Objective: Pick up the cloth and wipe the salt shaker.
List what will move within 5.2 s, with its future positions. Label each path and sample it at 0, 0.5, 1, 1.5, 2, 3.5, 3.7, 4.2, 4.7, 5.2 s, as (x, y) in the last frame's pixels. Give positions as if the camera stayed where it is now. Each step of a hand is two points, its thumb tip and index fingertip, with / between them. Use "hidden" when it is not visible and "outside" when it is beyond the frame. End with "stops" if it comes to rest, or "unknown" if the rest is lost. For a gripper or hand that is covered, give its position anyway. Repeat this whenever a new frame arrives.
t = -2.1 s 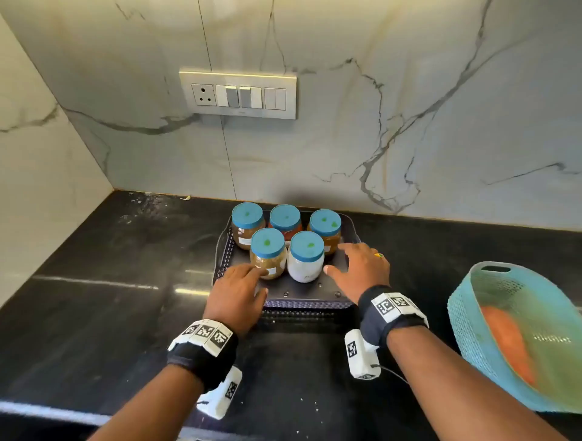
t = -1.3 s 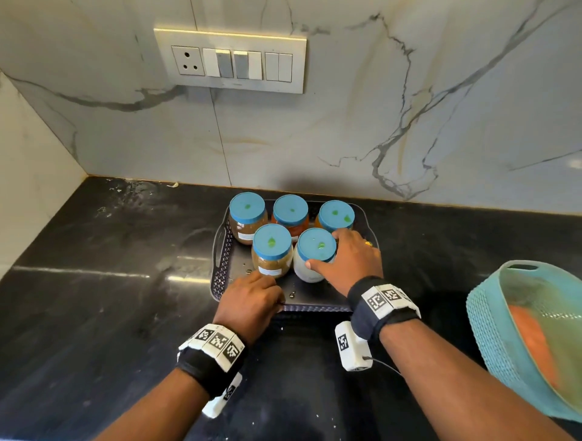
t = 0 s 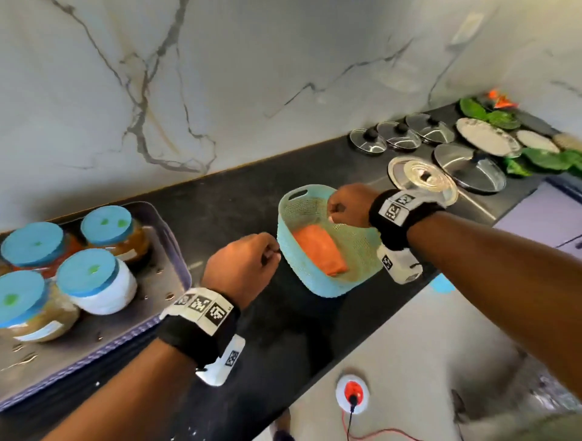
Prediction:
orange cloth: (320, 248) (316, 256) (319, 225) (237, 224) (168, 314) (186, 256) (147, 279) (145, 296) outside outside
white salt jar with blue lid: (97, 282) (97, 282) (97, 282) (97, 282) (97, 282) outside (41, 269) (62, 267) (59, 314) (36, 344)
left hand: (278, 254)/(278, 247) (273, 228)/(271, 230) (261, 224)/(259, 224) (223, 242)/(210, 223) (110, 311)/(104, 302) (20, 250)/outside (58, 271)/outside (101, 300)/(10, 256) (75, 343)/outside (58, 349)/outside
right hand: (330, 218)/(332, 218) (309, 240)/(302, 232) (321, 226)/(317, 215) (246, 223)/(238, 205) (172, 295)/(172, 285) (197, 246)/(193, 220) (158, 268)/(155, 241) (148, 281)/(132, 256) (21, 288)/outside outside

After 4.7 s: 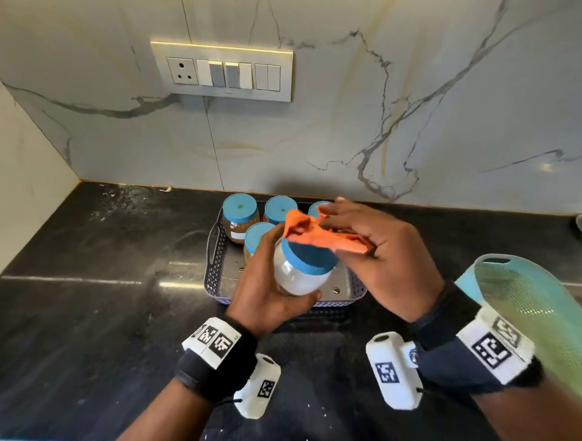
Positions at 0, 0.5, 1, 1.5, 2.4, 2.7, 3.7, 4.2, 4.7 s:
orange cloth: (323, 235) (280, 239) (283, 250) (287, 253) (300, 270) (267, 285) (280, 276) (275, 262) (252, 232)
white salt jar with blue lid: (305, 266) (292, 278) (285, 279) (276, 270) (283, 289) (258, 273) (253, 279) (258, 273) (268, 270)
left hand: (318, 292)/(291, 225) (315, 290)/(286, 227) (297, 307)/(270, 233) (287, 305)/(261, 233) (291, 324)/(272, 252) (282, 313)/(255, 236) (271, 317)/(242, 240) (270, 309)/(244, 230) (280, 290)/(266, 226)
right hand: (332, 243)/(317, 219) (291, 261)/(279, 238) (299, 258)/(293, 252) (302, 257)/(309, 261) (308, 272)/(316, 278) (275, 304)/(274, 300) (293, 286)/(281, 286) (284, 265)/(284, 266) (261, 234)/(274, 239)

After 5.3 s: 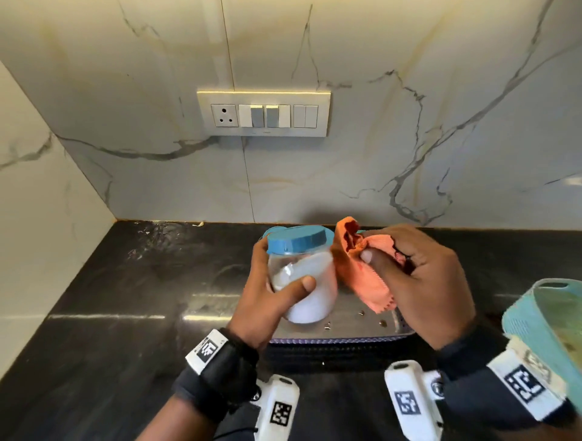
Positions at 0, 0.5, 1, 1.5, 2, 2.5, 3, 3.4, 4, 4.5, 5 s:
orange cloth: (366, 266) (342, 241) (347, 232) (313, 212) (309, 206) (352, 233) (321, 226) (339, 221) (347, 244) (408, 285) (511, 272)
white salt jar with blue lid: (302, 274) (305, 254) (315, 257) (309, 251) (315, 255) (311, 253) (305, 237) (306, 235) (321, 242) (364, 262) (416, 293)
left hand: (312, 286)/(288, 237) (295, 285)/(293, 236) (332, 282)/(303, 228) (336, 276)/(297, 200) (339, 279)/(303, 202) (324, 283)/(292, 207) (326, 260)/(287, 198) (321, 256)/(288, 195) (341, 267)/(304, 199) (386, 293)/(345, 224) (442, 331)/(377, 243)
right hand: (364, 255)/(360, 242) (343, 237)/(334, 230) (351, 226)/(343, 216) (325, 227)/(321, 221) (319, 217)/(317, 213) (353, 220)/(353, 214) (339, 241)/(325, 234) (338, 221)/(333, 208) (370, 257)/(352, 258) (445, 304)/(409, 303) (531, 252)/(515, 243)

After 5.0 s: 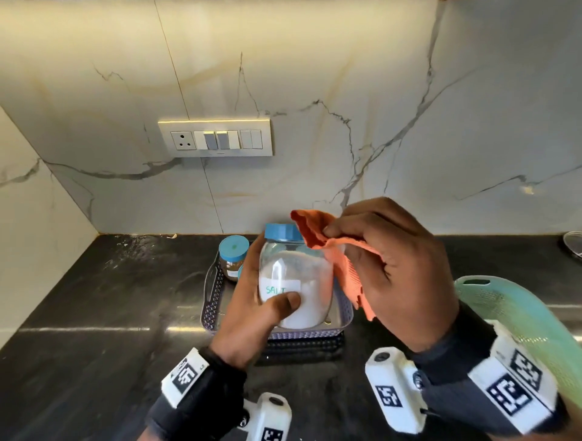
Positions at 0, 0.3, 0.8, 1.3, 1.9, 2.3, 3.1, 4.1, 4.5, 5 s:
orange cloth: (334, 252) (309, 279) (296, 272) (282, 248) (280, 276) (289, 256) (288, 287) (288, 265) (256, 264) (246, 229)
white salt jar with blue lid: (295, 276) (291, 261) (275, 244) (270, 252) (257, 243) (257, 243) (273, 251) (251, 241) (232, 234) (229, 255)
left hand: (298, 301)/(276, 240) (302, 285)/(284, 234) (269, 253)/(273, 221) (256, 227)/(274, 225) (236, 229)/(271, 217) (238, 233)/(278, 218) (259, 228)/(276, 226) (224, 228)/(262, 219) (190, 211)/(241, 208) (220, 233)/(237, 229)
right hand: (348, 236)/(334, 230) (327, 294)/(308, 296) (310, 285)/(293, 291) (303, 257)/(286, 260) (299, 278)/(284, 286) (308, 259)/(295, 265) (298, 300)/(284, 304) (302, 259)/(287, 266) (277, 275)/(257, 280) (261, 224)/(246, 228)

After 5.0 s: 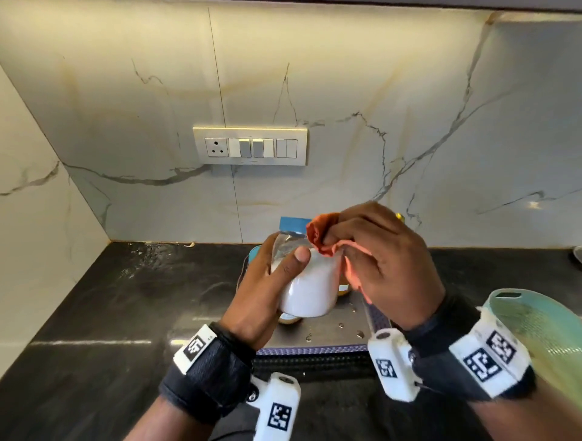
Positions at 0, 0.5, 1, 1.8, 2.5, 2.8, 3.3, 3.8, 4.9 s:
orange cloth: (329, 241) (316, 223) (288, 256) (317, 221) (333, 216) (307, 247) (321, 259) (345, 300) (507, 322)
white salt jar with blue lid: (306, 268) (290, 242) (291, 229) (290, 239) (304, 236) (295, 231) (297, 233) (323, 255) (423, 242)
left hand: (308, 246)/(306, 240) (277, 214)/(298, 217) (267, 207)/(287, 210) (276, 210)/(299, 218) (299, 219)/(316, 215) (290, 217)/(312, 214) (284, 220)/(312, 217) (312, 248)/(342, 242) (432, 242)/(418, 218)
right hand: (347, 236)/(329, 240) (328, 219)/(312, 219) (292, 269)/(280, 274) (324, 216)/(309, 215) (339, 209)/(324, 208) (321, 258)/(306, 258) (334, 261)/(317, 261) (357, 313)/(342, 310) (508, 313)/(493, 312)

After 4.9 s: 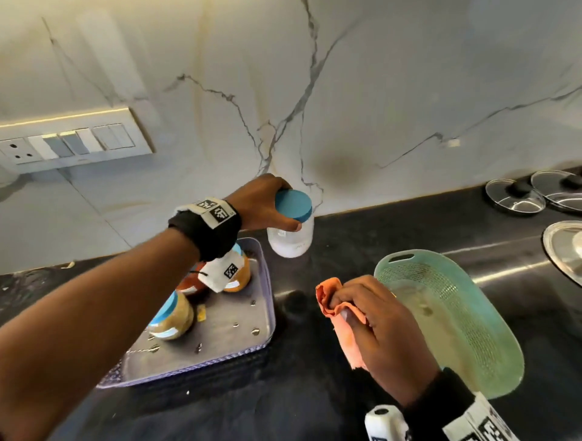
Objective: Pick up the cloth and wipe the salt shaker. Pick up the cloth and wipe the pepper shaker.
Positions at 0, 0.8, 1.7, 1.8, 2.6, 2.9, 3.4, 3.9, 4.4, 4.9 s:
orange cloth: (343, 320) (342, 309) (203, 388) (199, 391) (206, 383) (210, 370) (31, 392) (29, 430) (59, 430) (79, 388)
white salt jar with blue lid: (291, 225) (297, 225) (278, 233) stops
brown pepper jar with blue lid: (171, 316) (171, 316) (171, 308) (173, 307) (187, 302) (155, 310) (126, 391) (110, 371) (120, 381) (146, 368)
left hand: (299, 223)/(289, 195) (301, 226)/(300, 196) (149, 343)/(141, 294) (156, 341)/(144, 290) (182, 327)/(166, 282) (150, 346)/(116, 292) (114, 433)/(98, 376) outside/(45, 357) outside/(61, 361) (115, 439)/(82, 345)
right hand: (345, 309)/(331, 309) (345, 295)/(334, 294) (205, 349)/(200, 343) (204, 348)/(199, 344) (211, 352)/(205, 331) (221, 331)/(208, 300) (60, 414)/(39, 400) outside/(38, 433) outside/(75, 423) (97, 395)/(96, 377)

